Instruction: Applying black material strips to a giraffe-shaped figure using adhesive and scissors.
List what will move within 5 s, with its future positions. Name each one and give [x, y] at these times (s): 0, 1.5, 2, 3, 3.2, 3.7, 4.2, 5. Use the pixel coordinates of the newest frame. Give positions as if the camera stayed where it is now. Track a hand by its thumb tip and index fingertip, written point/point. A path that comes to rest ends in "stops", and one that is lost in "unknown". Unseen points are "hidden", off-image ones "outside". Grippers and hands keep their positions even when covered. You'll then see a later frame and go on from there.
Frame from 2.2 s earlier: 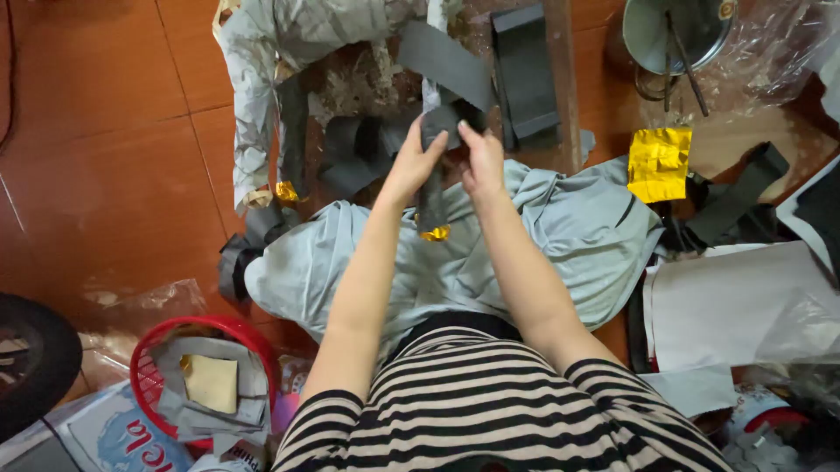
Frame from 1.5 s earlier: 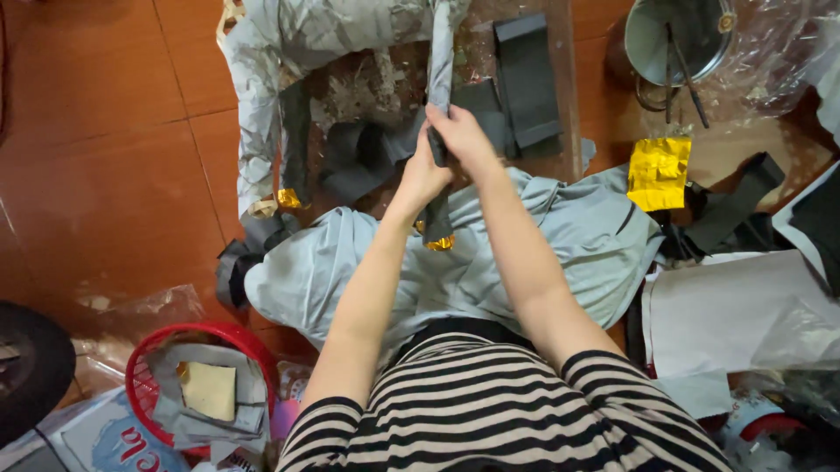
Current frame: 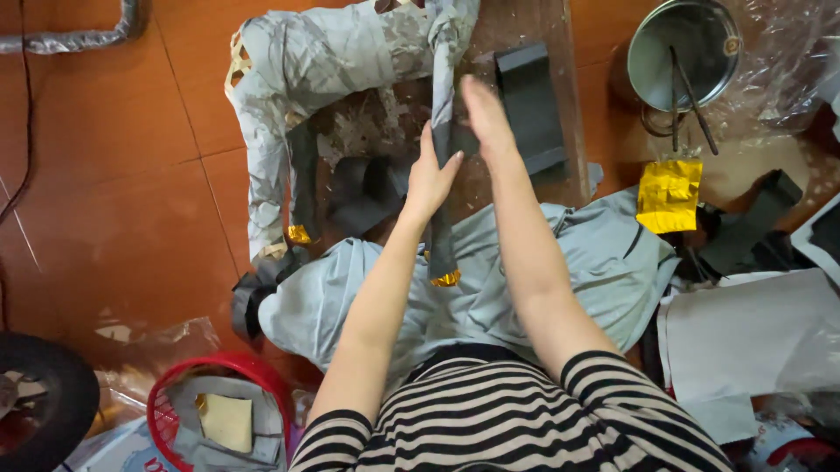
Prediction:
paper-covered bamboo giraffe figure: [352, 55] [355, 61] [347, 67] [343, 67] [342, 66] [347, 66] [340, 58] [313, 42]
black paper strip: [441, 144] [447, 139] [444, 141] [451, 132] [450, 130] [464, 113] [457, 105] [445, 96]
glue brush stick: [694, 105] [694, 105] [640, 92] [480, 119] [636, 68] [652, 99] [652, 99] hidden
left hand: [462, 157]/[425, 119] [433, 102]/[432, 86] [425, 100]/[426, 87] [430, 122]/[428, 79] [431, 120]/[432, 79] [430, 90]/[441, 71] [447, 108]/[435, 97] [445, 147]/[393, 100]
right hand: [470, 78]/[459, 84] [686, 107]/[692, 98] [648, 135]/[641, 113] [536, 160]/[522, 141] [652, 118]/[650, 102] [445, 133]/[444, 143] [462, 112]/[464, 124] [429, 63]/[422, 72]

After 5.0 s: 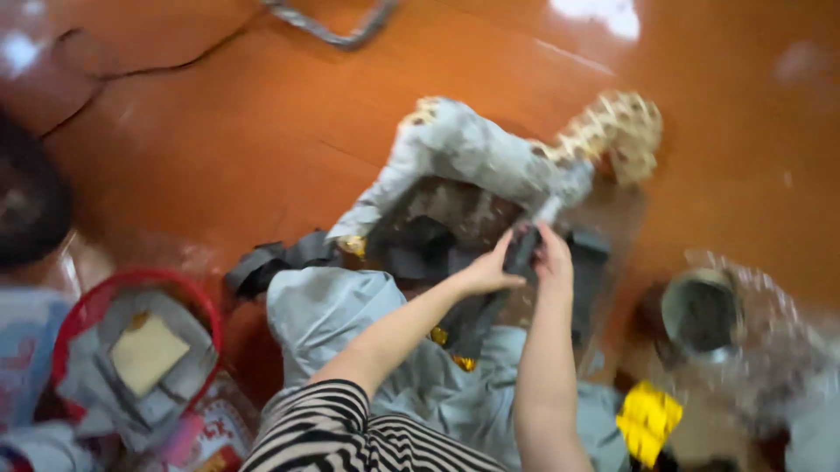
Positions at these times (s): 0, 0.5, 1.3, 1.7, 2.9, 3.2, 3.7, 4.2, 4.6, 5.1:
paper-covered bamboo giraffe figure: [488, 157] [508, 189] [548, 190] [497, 221] stops
black paper strip: [522, 249] [547, 264] [594, 263] [548, 266] stops
gold foil sheet: [648, 421] [648, 421] [648, 421] [648, 421] [578, 372] [561, 360] [471, 313] [473, 288] [480, 273] [487, 274]
left hand: [522, 281]/[507, 226] [336, 272]/[347, 268] [468, 275]/[471, 260] [464, 294]/[467, 282] [421, 313]/[425, 309] [484, 345]/[497, 336] [457, 306]/[467, 307] [462, 279]/[481, 280] [467, 285]/[490, 281] [481, 284]/[489, 280]
right hand: [542, 222]/[531, 223] [569, 270]/[536, 263] [671, 346]/[641, 337] [709, 406]/[705, 405] [663, 415]/[664, 419] [564, 375]/[569, 375] [486, 323]/[501, 297] [497, 322]/[483, 291] [494, 284]/[499, 280] [502, 276]/[508, 277]

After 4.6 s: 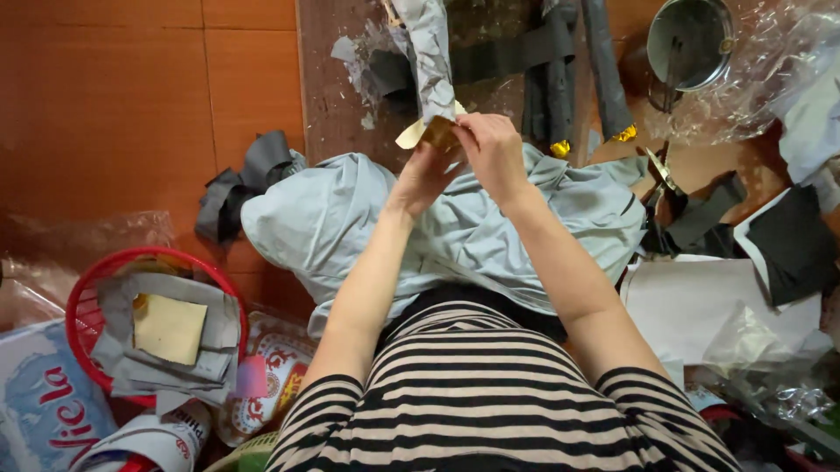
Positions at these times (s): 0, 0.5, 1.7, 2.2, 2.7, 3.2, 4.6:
paper-covered bamboo giraffe figure: [428, 33] [428, 33] [429, 27] [432, 26] [425, 19] outside outside
gold foil sheet: [433, 131] [439, 124] [462, 133] [476, 133] [450, 144] [447, 146] [429, 141]
left hand: [424, 142]/[448, 122] [438, 128]/[445, 117] [457, 110]/[448, 90] [464, 112]/[455, 98] [449, 108]/[452, 95] [455, 125]/[452, 112] [425, 113]/[391, 84]
right hand: [455, 131]/[459, 122] [461, 115]/[467, 113] [468, 109]/[459, 89] [472, 126]/[476, 105] [437, 90]/[455, 52] [425, 84]/[459, 33] [560, 173]/[589, 138]

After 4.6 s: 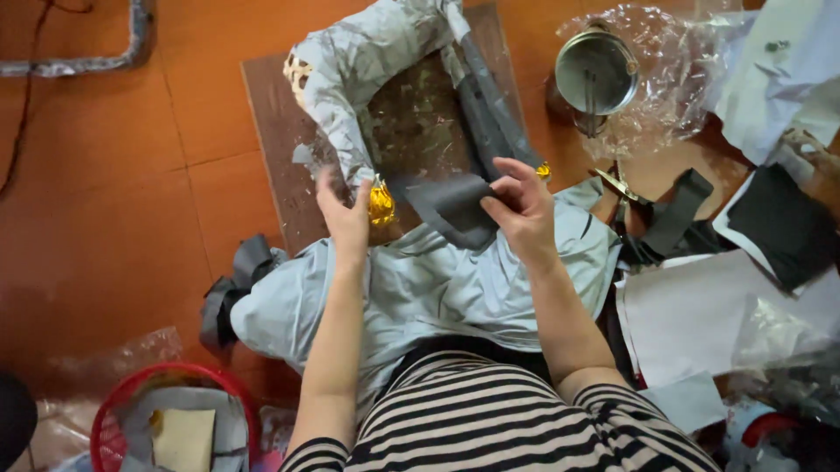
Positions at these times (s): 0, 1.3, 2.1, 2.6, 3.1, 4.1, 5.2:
paper-covered bamboo giraffe figure: [374, 46] [354, 68] stops
long black paper strip: [453, 210] [413, 192] [418, 191] [447, 221] [493, 223] [454, 199] [351, 265]
glue brush stick: [592, 102] [592, 102] [592, 102] [592, 102] [592, 102] [562, 108] [390, 229]
left hand: [364, 182]/[330, 167] [408, 205]/[401, 185] [414, 218]/[405, 189] [350, 202]/[353, 202] [323, 219]/[297, 190] [352, 231]/[350, 220] [278, 241]/[283, 216]
right hand: [483, 201]/[495, 166] [448, 226]/[462, 177] [438, 211]/[445, 204] [604, 189]/[597, 181] [798, 259]/[836, 259] [566, 137]/[572, 122] [444, 248]/[433, 242]

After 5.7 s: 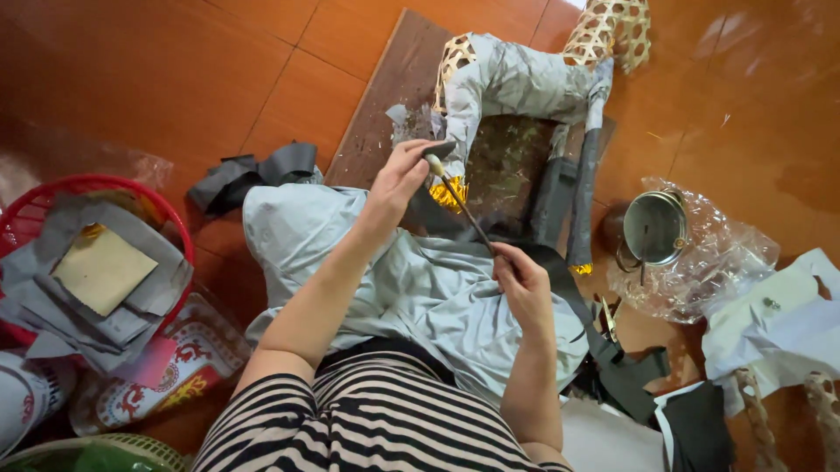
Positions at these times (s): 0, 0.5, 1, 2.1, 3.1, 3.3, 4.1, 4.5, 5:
paper-covered bamboo giraffe figure: [528, 84] [528, 84] [528, 84] [528, 84] [528, 84] [528, 84] [528, 84] [471, 145] [474, 134]
long black paper strip: [453, 223] [462, 216] [468, 214] [471, 221] [487, 232] [511, 194] [483, 187] [488, 198] [500, 194]
gold foil sheet: [450, 191] [450, 191] [450, 191] [450, 191] [450, 191] [450, 191] [450, 191] [463, 216] [466, 221]
glue brush stick: [463, 207] [458, 205] [459, 211] [652, 200] [656, 256] stops
left hand: [423, 165]/[444, 148] [427, 183]/[437, 156] [421, 173]/[434, 166] [423, 184]/[441, 163] [480, 231]/[481, 212] [521, 202]/[512, 195] [447, 188]/[439, 164] [450, 183]/[455, 184] [475, 205]/[467, 194]
right hand: [497, 261]/[492, 247] [493, 261]/[490, 246] [495, 263]/[495, 247] [643, 264]/[648, 253] [494, 256]/[499, 244] [542, 246]/[521, 248] [481, 192]/[477, 198] [486, 196]/[483, 196] [510, 202]/[518, 195]

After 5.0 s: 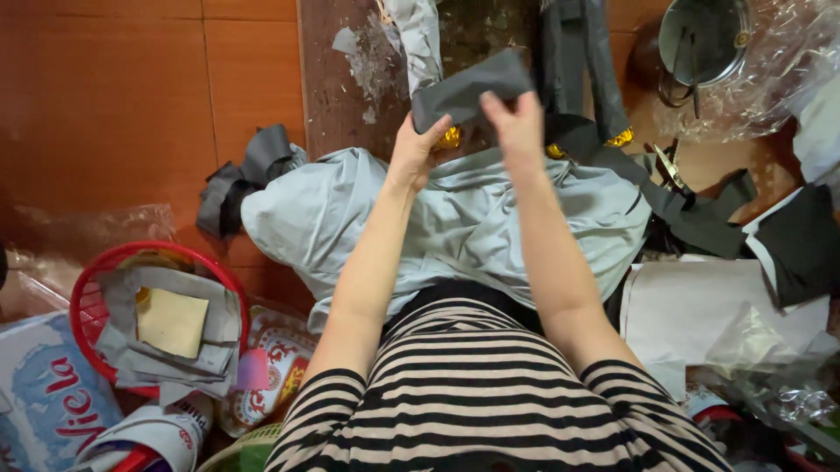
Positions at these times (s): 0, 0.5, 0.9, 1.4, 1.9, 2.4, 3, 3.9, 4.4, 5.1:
paper-covered bamboo giraffe figure: [415, 24] [427, 13] [435, 24] [430, 18] [425, 16] [425, 34] [418, 1] [429, 8] [420, 10] outside
long black paper strip: [472, 89] [496, 95] [491, 96] [447, 116] [371, 134] [394, 12] [465, 99] [518, 96] [443, 125] [369, 2]
gold foil sheet: [449, 136] [453, 142] [456, 147] [460, 152] [460, 155] [458, 156] [455, 158] [458, 157] [460, 156] hidden
left hand: [447, 118]/[438, 103] [449, 123]/[444, 108] [410, 106]/[446, 119] [426, 131]/[418, 104] [345, 127]/[287, 116] [493, 41]/outside [441, 120]/[450, 109] [447, 127]/[451, 130] [410, 108]/[443, 109] [439, 35]/outside
right hand: [486, 95]/[494, 80] [441, 129]/[463, 90] [427, 107]/[476, 66] [430, 122]/[431, 100] [430, 127]/[435, 90] [426, 117]/[428, 103] [469, 88]/[461, 93] [437, 111]/[466, 77] [420, 102]/[422, 84] [422, 117]/[453, 62]

